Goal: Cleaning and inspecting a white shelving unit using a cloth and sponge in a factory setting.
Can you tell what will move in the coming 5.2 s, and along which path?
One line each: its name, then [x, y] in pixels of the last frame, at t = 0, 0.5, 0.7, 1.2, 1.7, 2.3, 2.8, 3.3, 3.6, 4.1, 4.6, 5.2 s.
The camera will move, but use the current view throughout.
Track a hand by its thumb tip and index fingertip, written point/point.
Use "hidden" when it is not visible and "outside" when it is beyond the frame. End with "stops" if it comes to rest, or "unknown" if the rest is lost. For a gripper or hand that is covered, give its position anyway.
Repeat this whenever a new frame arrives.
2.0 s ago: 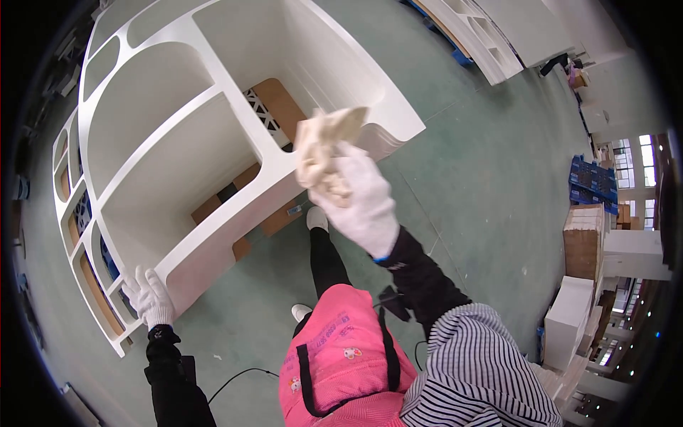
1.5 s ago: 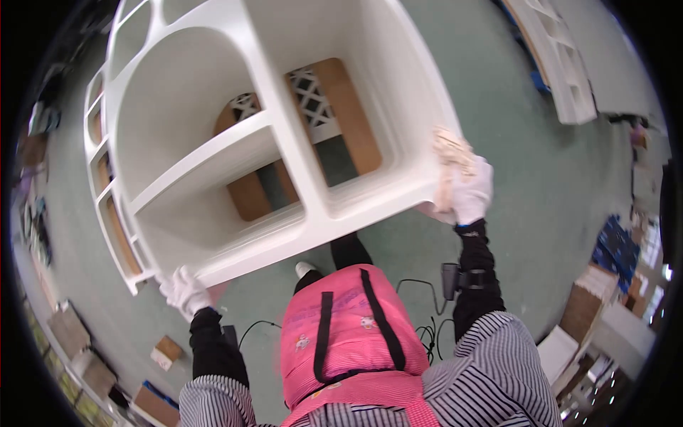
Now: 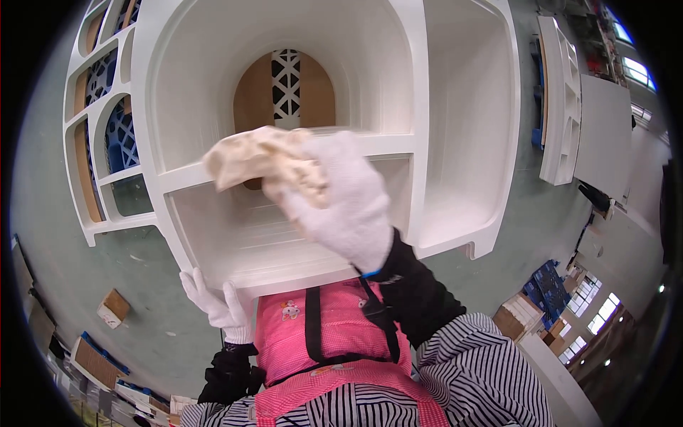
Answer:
cream cleaning cloth: [267, 160] [406, 146] [385, 140] [396, 139] [414, 139] [407, 138] [403, 141] [446, 168] [426, 190] [425, 186] [421, 177] [420, 176]
left hand: [224, 283]/[192, 269] [166, 175]/[140, 168] [166, 174]/[139, 167] [164, 174]/[137, 168] [163, 173]/[138, 169] [163, 172]/[137, 167] [162, 170]/[135, 167] [159, 168]/[134, 164] [150, 167]/[132, 164] [241, 172]/[219, 137] [346, 175]/[359, 143] [361, 172]/[373, 140]
right hand: [284, 190]/[298, 151] [399, 157]/[414, 147] [385, 157]/[399, 147] [395, 153]/[410, 141] [404, 152]/[421, 137] [396, 155]/[416, 135] [395, 155]/[412, 139] [443, 163]/[450, 159] [412, 197]/[429, 190] [412, 193]/[428, 188] [408, 188]/[425, 184] [404, 186]/[424, 180]

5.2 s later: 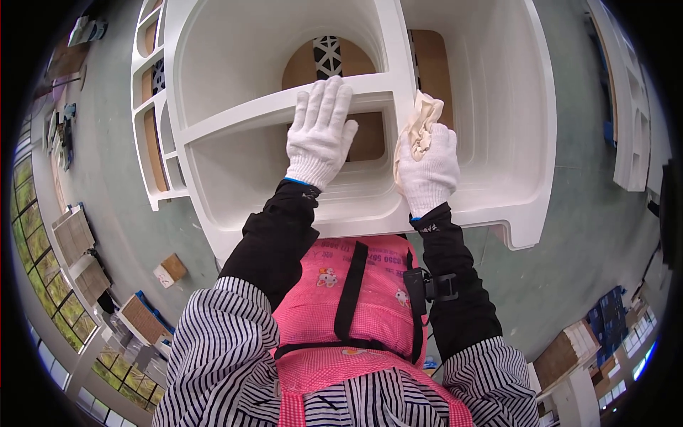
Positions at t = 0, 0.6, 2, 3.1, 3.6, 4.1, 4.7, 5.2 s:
cream cleaning cloth: [420, 126] [428, 125] outside [432, 205] [468, 230] [384, 303] [166, 252] [116, 217]
white shelf panel with arched cutouts: [391, 19] [391, 19] [391, 19] [391, 19] outside [107, 67] [72, 135] [55, 129]
left hand: [352, 124]/[348, 86] [401, 123]/[408, 90] [200, 126]/[200, 129] [278, 286]/[276, 278] [316, 331]/[319, 328] [323, 340]/[329, 338] [191, 321]/[196, 319] [179, 319]/[185, 321]
right hand: [404, 138]/[426, 131] [407, 135]/[429, 129] outside [439, 220]/[438, 199] [452, 213]/[459, 195] [354, 300]/[361, 262] [159, 247]/[154, 227] [109, 212]/[108, 195]

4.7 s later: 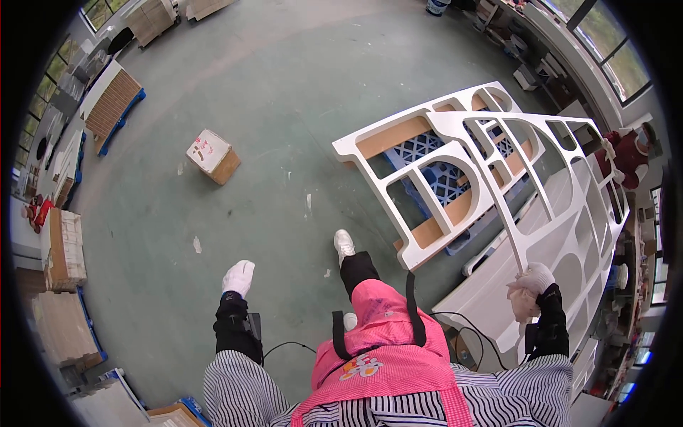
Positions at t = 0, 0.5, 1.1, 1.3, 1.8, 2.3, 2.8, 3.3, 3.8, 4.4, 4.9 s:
cream cleaning cloth: [523, 302] [469, 172] [434, 75] [431, 42] [447, 8] outside outside outside [535, 8] [527, 10] [493, 17]
white shelf panel with arched cutouts: [557, 155] [547, 114] [532, 78] [525, 59] [524, 28] [539, 24] [570, 38] [575, 45] [582, 58] [595, 91] [580, 55]
left hand: [252, 265]/[250, 266] [194, 209]/[194, 220] [285, 4]/[281, 9] [293, 11]/[286, 15] outside outside outside outside [543, 11]/[542, 13] [547, 21]/[545, 24] [543, 5]/[546, 6]
right hand: [512, 286]/[525, 280] [462, 151]/[477, 154] [434, 66]/[446, 73] [431, 36]/[440, 44] [446, 5]/[454, 13] outside outside outside/[527, 1] [542, 10]/[539, 10] [534, 16]/[531, 14] [496, 19]/[497, 21]

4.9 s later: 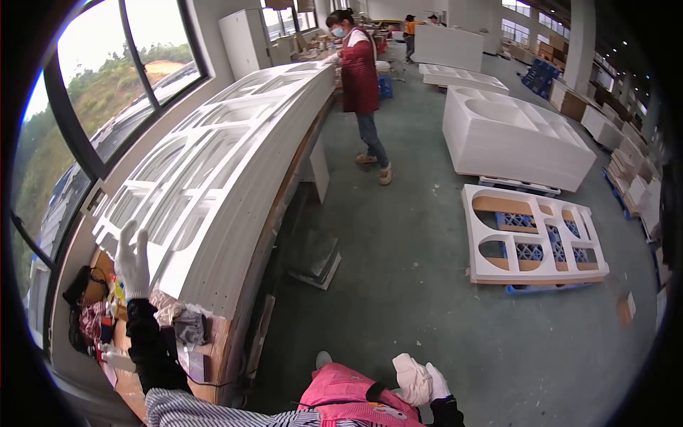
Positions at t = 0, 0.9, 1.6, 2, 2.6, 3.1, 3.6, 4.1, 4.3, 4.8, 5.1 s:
cream cleaning cloth: [412, 379] [444, 375] hidden hidden hidden hidden hidden hidden hidden [635, 181] [614, 160]
white shelf panel with arched cutouts: [203, 139] [223, 124] [259, 83] stops
left hand: [141, 233]/[133, 222] [184, 239]/[171, 246] [518, 316]/[513, 313] [537, 291]/[527, 285] [612, 280]/[608, 278] [599, 267]/[592, 266] [630, 242]/[627, 244] [622, 232]/[618, 235] [616, 237]/[614, 242] [610, 185]/[608, 189] [601, 181]/[599, 186]
right hand: [428, 364]/[413, 365] [461, 362]/[446, 360] unknown

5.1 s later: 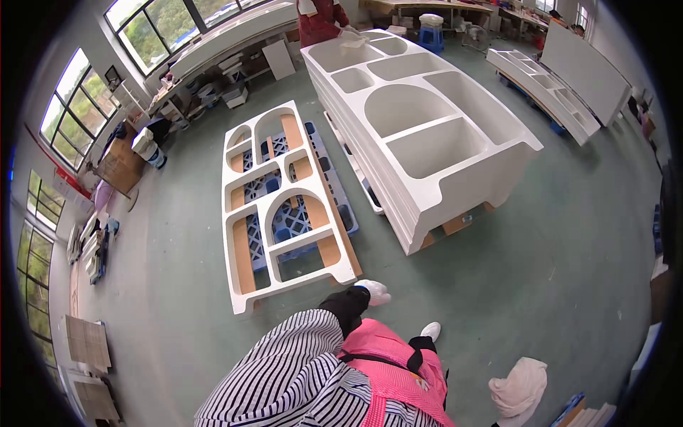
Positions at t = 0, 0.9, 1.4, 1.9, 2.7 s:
cream cleaning cloth: [519, 390] [442, 159] [414, 187] [494, 151] [553, 153]
left hand: [388, 300]/[378, 300] [405, 212]/[421, 219] [404, 224]/[413, 238] [389, 232]/[393, 248] [439, 150]/[427, 130]
right hand: [533, 371]/[528, 362] [436, 148]/[437, 149] [419, 206]/[412, 193] [496, 160]/[495, 147] [555, 141]/[554, 142]

